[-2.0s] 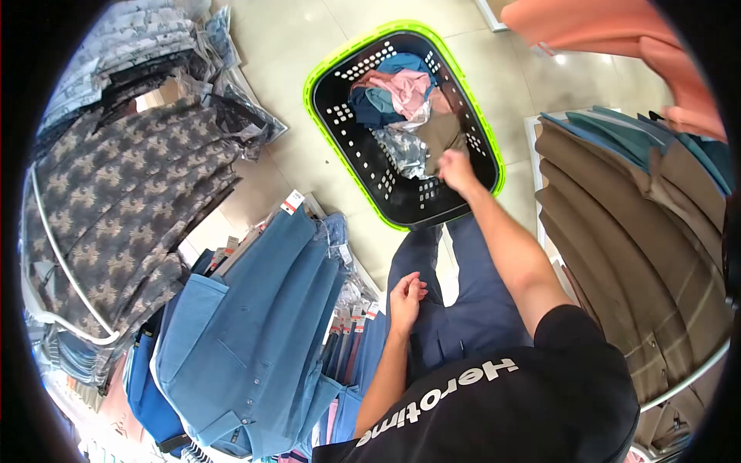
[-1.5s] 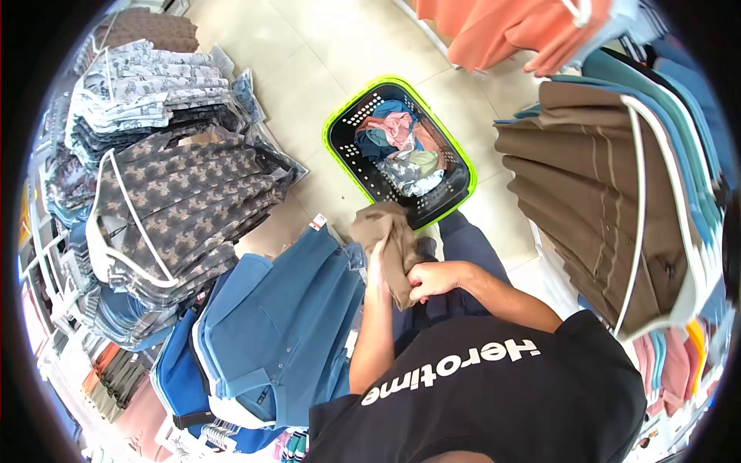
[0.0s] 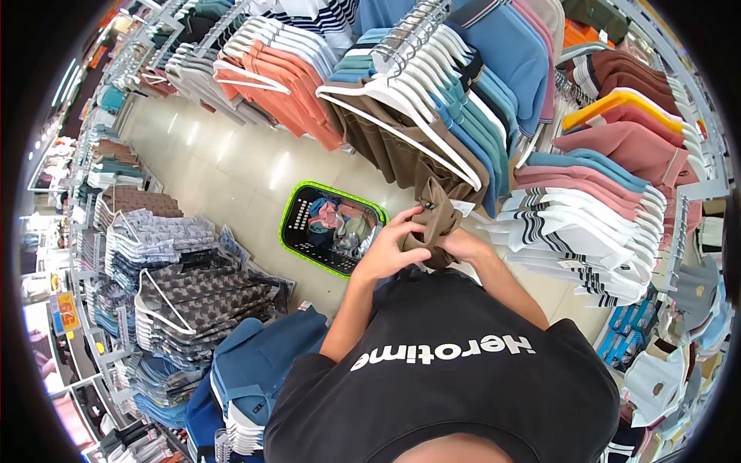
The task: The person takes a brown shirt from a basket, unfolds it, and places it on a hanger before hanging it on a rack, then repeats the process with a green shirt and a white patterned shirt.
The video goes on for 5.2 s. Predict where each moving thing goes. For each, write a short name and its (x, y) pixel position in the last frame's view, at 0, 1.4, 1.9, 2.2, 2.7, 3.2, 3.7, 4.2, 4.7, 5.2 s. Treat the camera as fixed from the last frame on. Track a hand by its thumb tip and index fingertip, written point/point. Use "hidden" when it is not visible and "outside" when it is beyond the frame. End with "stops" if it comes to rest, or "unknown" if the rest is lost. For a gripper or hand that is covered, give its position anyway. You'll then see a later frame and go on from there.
brown polo shirt: (434, 222) (345, 189) (361, 177) (344, 168) (345, 172) (343, 174) (348, 177) (351, 183) (356, 187) (339, 182)
left hand: (424, 249)/(425, 231) (362, 197)/(362, 192) (365, 194)/(369, 196) (383, 193)/(393, 190) (379, 187)/(383, 193) (373, 197)/(382, 195) (375, 206)/(388, 190) (384, 206)/(395, 195) (387, 213)/(381, 211) (362, 177)/(364, 163)
right hand: (422, 242)/(415, 221) (389, 186)/(382, 177) (396, 176)/(391, 173) (386, 175)/(387, 181) (388, 167)/(386, 172) (387, 168)/(385, 172) (387, 172)/(383, 173) (383, 178)/(382, 182) (393, 183)/(394, 173) (383, 187)/(377, 170)

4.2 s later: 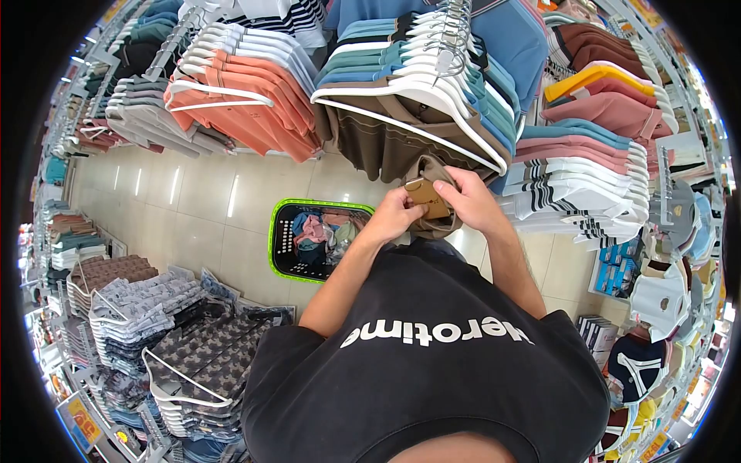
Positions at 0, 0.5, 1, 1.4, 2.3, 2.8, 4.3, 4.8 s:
brown polo shirt: (431, 197) (423, 199) (413, 199) (398, 186) (397, 186) (394, 193) (395, 201) (399, 204)
left hand: (427, 210)/(432, 196) (423, 215)/(414, 214) (397, 184)/(396, 169) (348, 171)/(353, 154) (407, 195)/(398, 184) (416, 208)/(416, 204) (398, 182)/(404, 176) (396, 209)/(398, 193)
right hand: (437, 183)/(432, 186) (445, 186)/(438, 175) (434, 191)/(420, 175) (447, 168)/(437, 155) (416, 165)/(411, 160) (415, 182)/(408, 156) (419, 201)/(409, 190) (412, 182)/(417, 182)

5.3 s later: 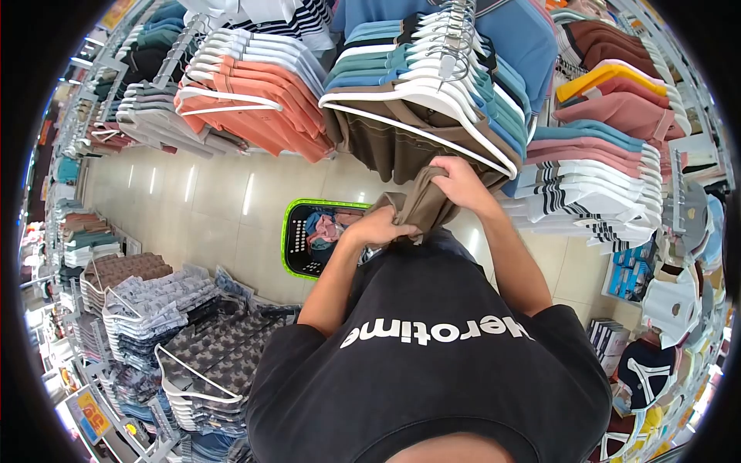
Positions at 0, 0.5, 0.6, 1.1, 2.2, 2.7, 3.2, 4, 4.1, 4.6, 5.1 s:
brown polo shirt: (419, 206) (400, 202) (398, 201) (413, 215) (367, 213) (360, 213) (355, 209) (392, 217) (394, 217) (406, 219) (392, 208)
white plastic hanger: (425, 113) (425, 113) (425, 113) (425, 113) (428, 114) (453, 151) (424, 190) (399, 199) (399, 200) (370, 201) (339, 180)
left hand: (412, 233)/(402, 221) (398, 183)/(402, 179) (407, 198)/(405, 192) (407, 206)/(411, 192) (359, 194)/(364, 182) (342, 196)/(346, 206) (334, 183)/(342, 192) (368, 211)/(367, 208) (371, 211)/(367, 208) (362, 208)/(357, 208) (327, 185)/(328, 192)
right hand: (435, 178)/(428, 171) (421, 215)/(415, 205) (426, 200)/(424, 197) (428, 204)/(429, 194) (449, 116)/(433, 116) (446, 146)/(436, 135) (399, 189)/(393, 189) (395, 196)/(378, 198) (397, 196)/(380, 199) (458, 175)/(437, 170) (439, 210)/(444, 195)

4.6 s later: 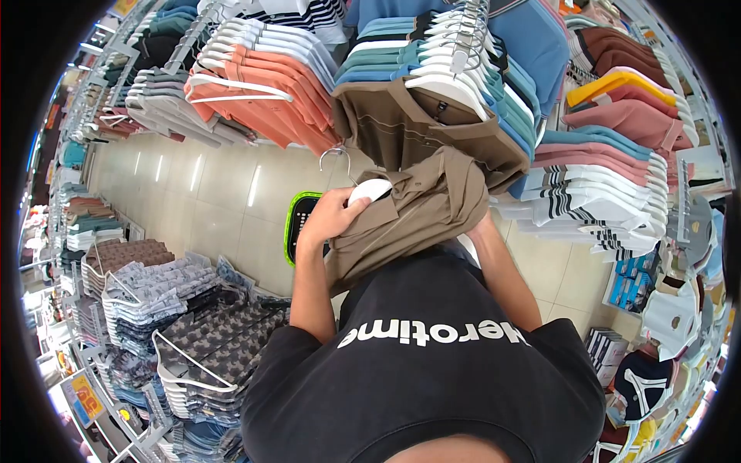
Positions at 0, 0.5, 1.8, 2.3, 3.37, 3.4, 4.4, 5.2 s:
brown polo shirt: (411, 214) (397, 203) (372, 223) (400, 210) (429, 198) (430, 198) (434, 159) (435, 157)
white plastic hanger: (376, 194) (346, 172) (356, 199) (411, 193) (451, 170) (449, 170) (439, 100) (439, 100)
left hand: (368, 201)/(362, 201) (334, 176)/(334, 184) (335, 208)/(330, 201) (391, 204)/(380, 176) (394, 180)/(381, 157) (400, 181)/(388, 160) (404, 116)/(388, 104) (350, 137)/(351, 133)
right hand: (465, 173)/(445, 167) (444, 208)/(450, 194) (433, 218)/(433, 212) (429, 207)/(429, 193) (469, 183)/(471, 174) (467, 184)/(468, 174) (509, 159)/(516, 151) (524, 177)/(525, 173)

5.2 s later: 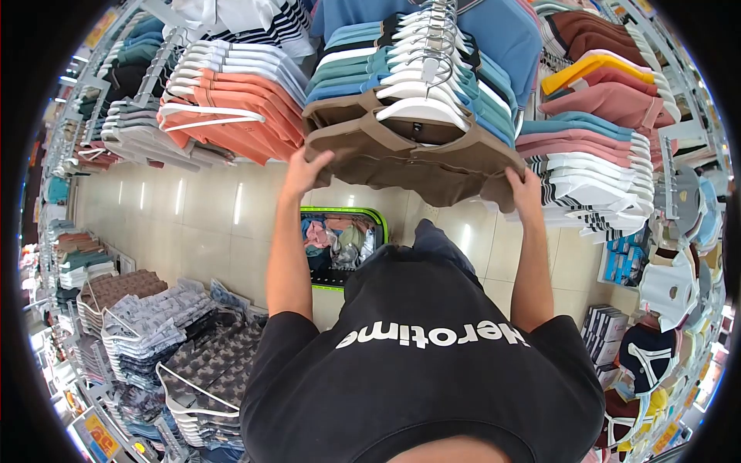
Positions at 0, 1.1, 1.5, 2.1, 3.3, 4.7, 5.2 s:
brown polo shirt: (415, 162) (399, 144) stops
black and green shopping basket: (336, 247) (336, 247) (336, 247) (322, 254) (316, 266) (243, 276) (217, 271)
left hand: (326, 152)/(327, 147) (346, 269)/(350, 267) (364, 302)/(367, 299) (366, 319)/(370, 315) (353, 333)/(362, 316) (302, 325)/(306, 325) (273, 309)/(274, 306)
right hand: (506, 172)/(507, 168) (432, 221)/(431, 220) (405, 218)/(404, 219) (368, 221)/(364, 208) (374, 218)/(368, 219) (344, 239)/(344, 239) (275, 219)/(274, 218)

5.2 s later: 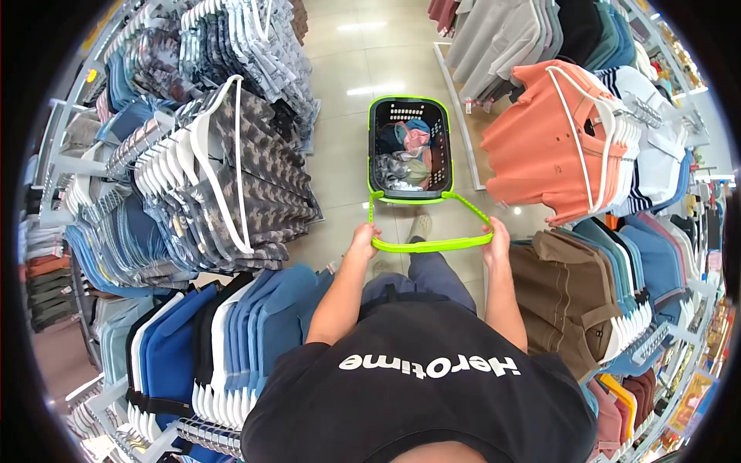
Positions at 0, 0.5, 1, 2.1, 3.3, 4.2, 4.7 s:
black and green shopping basket: (410, 149) (426, 113) (421, 116) (404, 121) (412, 128) stops
grey and white patterned shirt: (394, 169) (394, 169) (394, 169) (395, 171) (468, 158) (380, 166) (343, 195)
left hand: (371, 222)/(371, 220) (366, 154)/(383, 163) (379, 118)/(375, 122) (377, 133)/(368, 127) (448, 164)/(451, 169) (378, 168)/(370, 150) (321, 218)/(315, 197)
right hand: (493, 220)/(489, 215) (503, 135)/(491, 137) (460, 160)/(470, 156) (397, 171)/(397, 169) (471, 120)/(462, 118) (395, 123)/(376, 117) (322, 164)/(324, 167)

